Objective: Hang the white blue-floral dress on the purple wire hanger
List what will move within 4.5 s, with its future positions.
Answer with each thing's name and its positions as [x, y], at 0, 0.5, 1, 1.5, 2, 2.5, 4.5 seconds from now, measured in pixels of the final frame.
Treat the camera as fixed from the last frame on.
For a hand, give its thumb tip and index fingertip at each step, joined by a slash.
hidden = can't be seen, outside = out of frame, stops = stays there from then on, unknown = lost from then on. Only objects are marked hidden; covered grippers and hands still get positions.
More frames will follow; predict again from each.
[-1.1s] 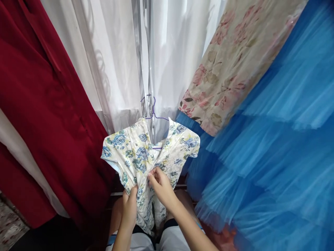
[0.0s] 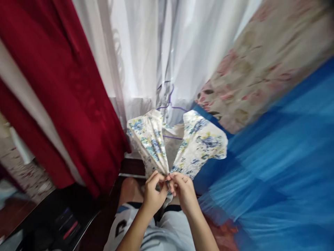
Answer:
white blue-floral dress: [170, 160] [174, 154] [169, 154] [172, 154] [168, 148] [179, 157] [178, 182]
left hand: [166, 182]/[166, 189] [163, 184]/[163, 188] [172, 183]/[175, 186] [169, 133]/[168, 125] [134, 103]/[135, 106] [143, 135]/[143, 138] unknown
right hand: [171, 173]/[168, 180] [167, 174]/[164, 178] [176, 123]/[172, 128] [179, 122]/[177, 130] [172, 135]/[174, 142] [191, 150]/[189, 156] [200, 174]/[200, 176]

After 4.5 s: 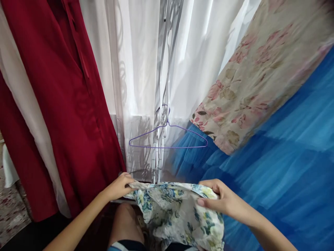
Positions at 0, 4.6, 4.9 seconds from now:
white blue-floral dress: [177, 213] hidden [150, 182]
right hand: [199, 202]/[200, 205] [172, 220]/[165, 220] [165, 197]/[163, 197]

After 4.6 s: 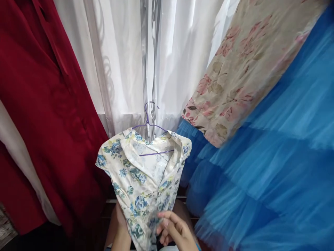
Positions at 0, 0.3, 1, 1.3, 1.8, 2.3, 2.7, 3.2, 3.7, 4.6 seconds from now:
white blue-floral dress: hidden [142, 181] [142, 183] [144, 178] [144, 176] [144, 178] [140, 167] [157, 195] [165, 220] [167, 188]
purple wire hanger: hidden [149, 136] [144, 130] stops
right hand: [164, 218]/[157, 218] [156, 194]/[155, 194] [154, 194]/[155, 205] [154, 202]/[157, 215] [151, 139]/[151, 147] [148, 141]/[148, 147] [143, 162]/[147, 169] [156, 167]/[156, 182] [173, 210]/[172, 214] [190, 142]/[193, 145]

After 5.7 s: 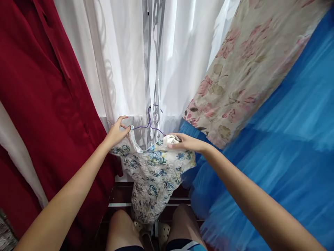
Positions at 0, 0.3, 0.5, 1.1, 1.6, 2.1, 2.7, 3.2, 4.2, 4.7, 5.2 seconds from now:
white blue-floral dress: [154, 174] [155, 177] [162, 170] [107, 212] [111, 224] [163, 184] [160, 188] [156, 181] [156, 188] [164, 178] [161, 182]
purple wire hanger: [149, 132] [149, 132] [149, 123] [124, 174] [139, 183] [178, 132] [165, 137] stops
left hand: [128, 128]/[127, 120] [126, 137]/[127, 133] [129, 135]/[133, 128] [142, 148]/[138, 153] [160, 165]/[166, 155] [118, 157]/[138, 155] [132, 182]/[131, 179] [137, 190]/[136, 187] [128, 190]/[119, 187] [164, 206]/[165, 208] [160, 215]/[160, 218]
right hand: [170, 146]/[165, 138] [189, 143]/[191, 149] [191, 125]/[192, 131] [166, 197]/[163, 160] [175, 204]/[173, 170] [194, 157]/[197, 137] [181, 177]/[178, 155] [160, 196]/[160, 198] [168, 198]/[167, 210] [167, 192]/[162, 200] [167, 137]/[164, 141]

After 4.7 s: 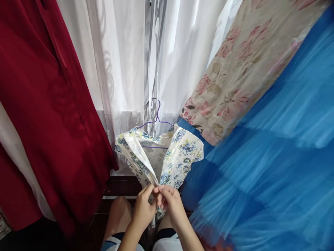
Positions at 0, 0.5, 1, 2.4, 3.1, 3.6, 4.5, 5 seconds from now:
white blue-floral dress: [158, 171] [155, 174] [158, 178] [173, 206] [166, 235] [156, 194] [153, 171] [163, 175]
left hand: [157, 197]/[158, 199] [152, 205]/[152, 207] [159, 137]/[161, 139] [169, 181]/[171, 185] [154, 210]/[161, 212] [114, 179]/[122, 176] [130, 136]/[133, 130] [132, 131]/[134, 130]
right hand: [160, 184]/[155, 191] [163, 131]/[160, 136] [162, 138]/[157, 144] [178, 198]/[179, 202] [174, 214]/[163, 228] [180, 170]/[183, 174] [186, 138]/[188, 129] [191, 139]/[186, 146]

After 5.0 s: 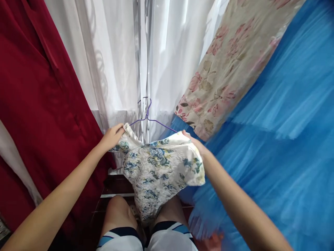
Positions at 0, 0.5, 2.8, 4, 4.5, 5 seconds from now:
white blue-floral dress: [156, 171] [147, 170] [132, 177] [135, 179] [134, 179] [138, 170]
purple wire hanger: [148, 127] [148, 127] hidden [139, 130] stops
left hand: [125, 129]/[128, 128] [109, 131]/[109, 131] unknown
right hand: [182, 135]/[178, 142] [185, 141]/[176, 143] [143, 187]/[150, 192] [158, 186]/[156, 189] [144, 188]/[144, 193] [144, 150]/[144, 154]

